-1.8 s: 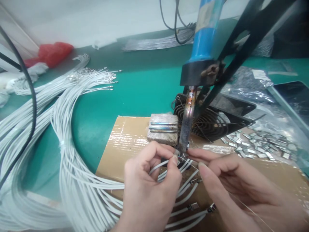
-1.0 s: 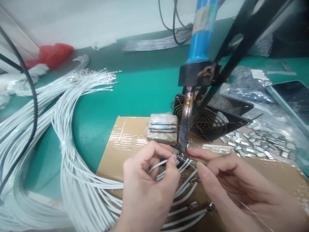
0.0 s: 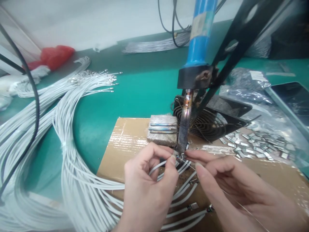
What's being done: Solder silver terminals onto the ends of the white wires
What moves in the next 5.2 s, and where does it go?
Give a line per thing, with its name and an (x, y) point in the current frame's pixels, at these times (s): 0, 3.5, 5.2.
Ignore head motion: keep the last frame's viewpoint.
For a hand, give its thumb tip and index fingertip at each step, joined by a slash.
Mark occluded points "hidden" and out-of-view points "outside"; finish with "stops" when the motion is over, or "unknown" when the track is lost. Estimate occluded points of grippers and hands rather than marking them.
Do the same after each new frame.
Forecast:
white wire with silver terminal: (158, 166) (159, 167) (198, 207)
thin solder wire: (229, 195) (224, 191) hidden
left hand: (173, 159)/(174, 164) (179, 163)/(178, 167) (172, 206)/(183, 216)
right hand: (195, 165)/(199, 180) (191, 171)/(197, 179) unknown

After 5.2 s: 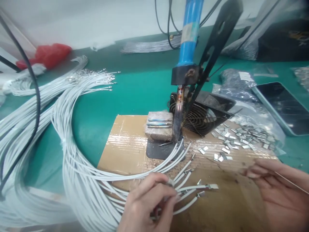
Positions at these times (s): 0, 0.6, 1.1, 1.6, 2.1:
small silver terminal: hidden hidden hidden (227, 173) (204, 184)
thin solder wire: hidden hidden (254, 186) (257, 180) (242, 193)
left hand: (168, 192)/(177, 201) (146, 180)/(148, 188) (193, 179)/(183, 187) (185, 171)/(185, 171) (186, 171)/(177, 180)

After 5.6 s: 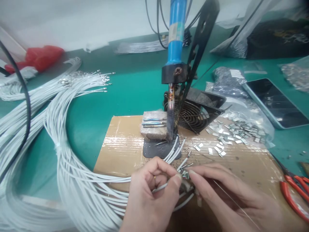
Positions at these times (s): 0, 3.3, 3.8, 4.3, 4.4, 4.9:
white wire: (161, 188) (152, 161) (152, 157) stops
small silver terminal: (185, 175) (171, 149) (172, 145) stops
thin solder wire: (222, 189) hidden (205, 172) stops
left hand: (188, 175)/(177, 184) (171, 153)/(168, 158) (169, 150)/(166, 153) (169, 147)/(166, 151) (169, 146)/(165, 151) (167, 148)/(165, 151)

